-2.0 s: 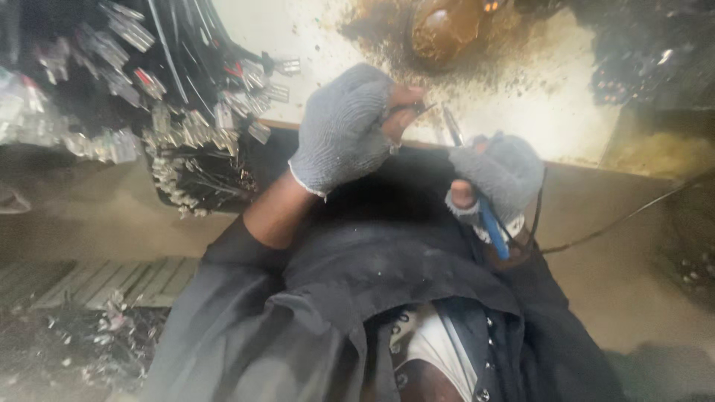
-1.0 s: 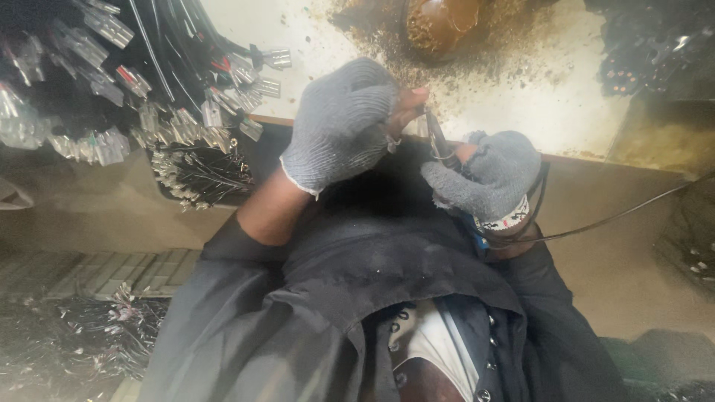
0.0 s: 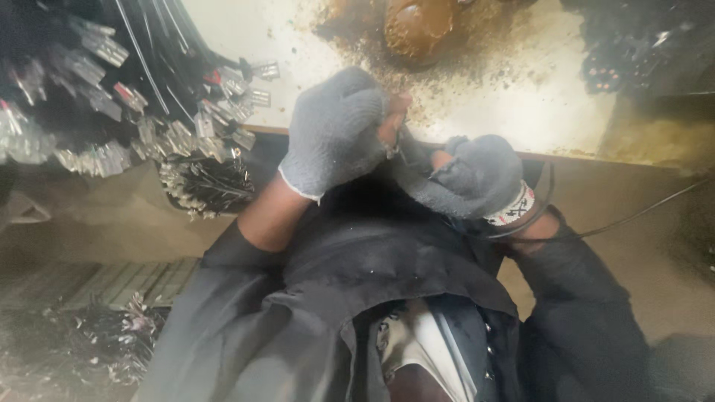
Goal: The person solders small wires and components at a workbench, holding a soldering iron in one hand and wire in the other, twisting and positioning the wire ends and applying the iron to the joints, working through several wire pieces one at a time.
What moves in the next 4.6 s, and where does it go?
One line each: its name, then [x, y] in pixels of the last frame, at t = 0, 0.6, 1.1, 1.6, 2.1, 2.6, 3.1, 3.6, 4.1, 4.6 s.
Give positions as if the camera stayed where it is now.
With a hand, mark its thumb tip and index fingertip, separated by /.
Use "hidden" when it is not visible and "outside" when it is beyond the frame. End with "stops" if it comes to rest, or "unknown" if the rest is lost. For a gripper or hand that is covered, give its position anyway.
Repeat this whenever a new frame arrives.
blue-handled soldering iron: [447, 184] [475, 184] [510, 171] [514, 168] [460, 151] [506, 124] [480, 110] [477, 124] [536, 164] [509, 160]
small round black connector: hidden hidden hidden hidden [389, 116] [406, 106] [409, 104] [415, 106] stops
left hand: [400, 99]/[388, 107] [404, 115]/[396, 104] [413, 133]/[398, 133] [389, 132]/[377, 140] [381, 125]/[375, 125] [394, 128]/[400, 120] [195, 29]/[184, 47] [195, 82]/[194, 52] [341, 203]/[354, 174] [424, 194]/[427, 152]
right hand: [427, 176]/[430, 178] [449, 179]/[450, 163] [488, 172]/[488, 144] [495, 173]/[506, 136] [424, 138]/[417, 122] [437, 111]/[455, 121] [420, 109]/[437, 106] [413, 116]/[436, 105] [452, 159]/[453, 151] [431, 173]/[439, 160]

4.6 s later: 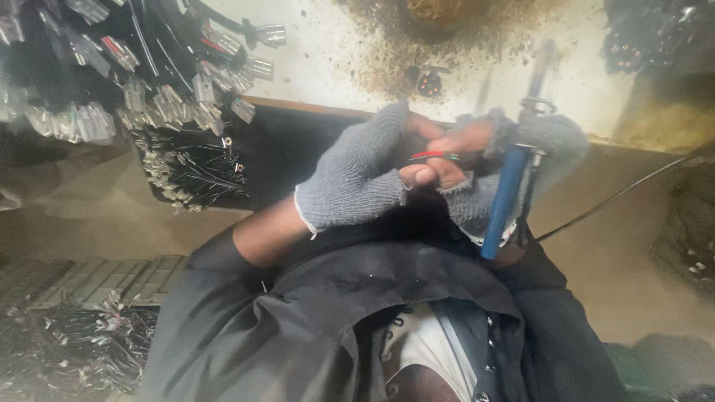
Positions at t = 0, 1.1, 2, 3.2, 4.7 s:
blue-handled soldering iron: [521, 145] [529, 157] [514, 116] [483, 176] [475, 180]
black cable with red, green and white wires: [411, 162] [403, 168] [377, 50] [406, 118] [412, 110]
left hand: [435, 177]/[437, 135] [412, 173]/[413, 160] [416, 59]/[394, 48] [402, 138]/[393, 114] [402, 123]/[393, 109]
right hand: [439, 159]/[447, 146] [441, 166]/[449, 154] [445, 100]/[460, 110] [456, 173]/[466, 155] [450, 174]/[458, 157]

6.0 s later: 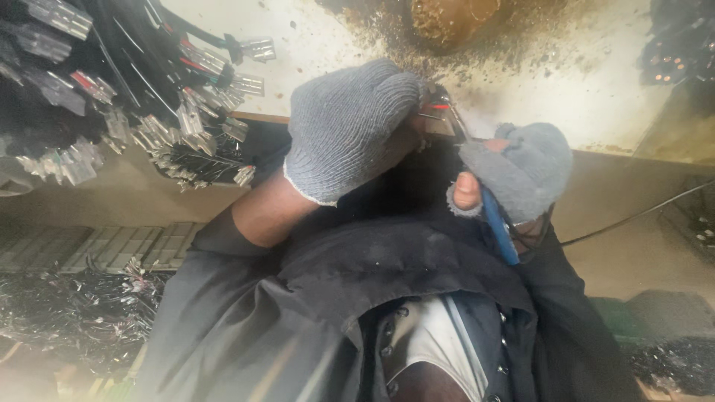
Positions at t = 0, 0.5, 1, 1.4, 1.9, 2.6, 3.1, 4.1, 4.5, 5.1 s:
blue-handled soldering iron: [480, 179] [484, 184] [472, 182] [497, 170] [534, 111] [519, 98] [522, 95] [529, 130] [588, 104] [568, 111]
small round black connector: [437, 97] [437, 97] [437, 97] [437, 97] [437, 97] [437, 97] [436, 90] [433, 78] [415, 37] outside
black cable with red, green and white wires: [422, 108] [424, 109] [424, 108] [419, 104] [421, 104] [427, 102] [422, 113] [413, 122] outside [357, 11]
left hand: [414, 124]/[408, 105] [420, 123]/[410, 105] [415, 122]/[404, 105] [408, 113]/[415, 96] [415, 108]/[408, 100] [424, 108]/[415, 99] [418, 124]/[413, 111] [423, 133]/[404, 124] [380, 10]/[368, 1] [388, 16]/[372, 12]
right hand: [457, 175]/[465, 157] [454, 179]/[463, 163] [449, 173]/[457, 162] [468, 189]/[480, 151] [460, 118]/[460, 101] [428, 118]/[445, 106] [435, 109]/[448, 107] [443, 123]/[452, 123] [511, 82]/[535, 88] [481, 94]/[490, 98]

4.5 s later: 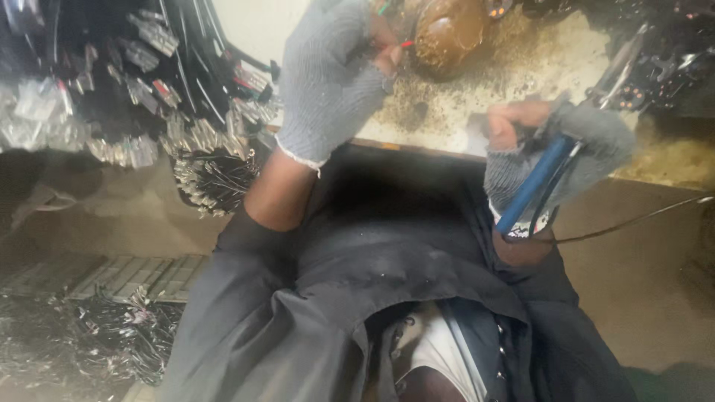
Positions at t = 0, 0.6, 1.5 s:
blue-handled soldering iron: [571, 132] [553, 136] [521, 160]
small round black connector: [421, 72] [391, 8] [455, 147]
black cable with red, green and white wires: [384, 42] [375, 52] [418, 167]
left hand: [393, 52]/[384, 44] [400, 57]/[386, 52] [427, 187]/[416, 175]
right hand: [503, 113]/[525, 119] [477, 122]/[486, 126] [441, 153]/[459, 135]

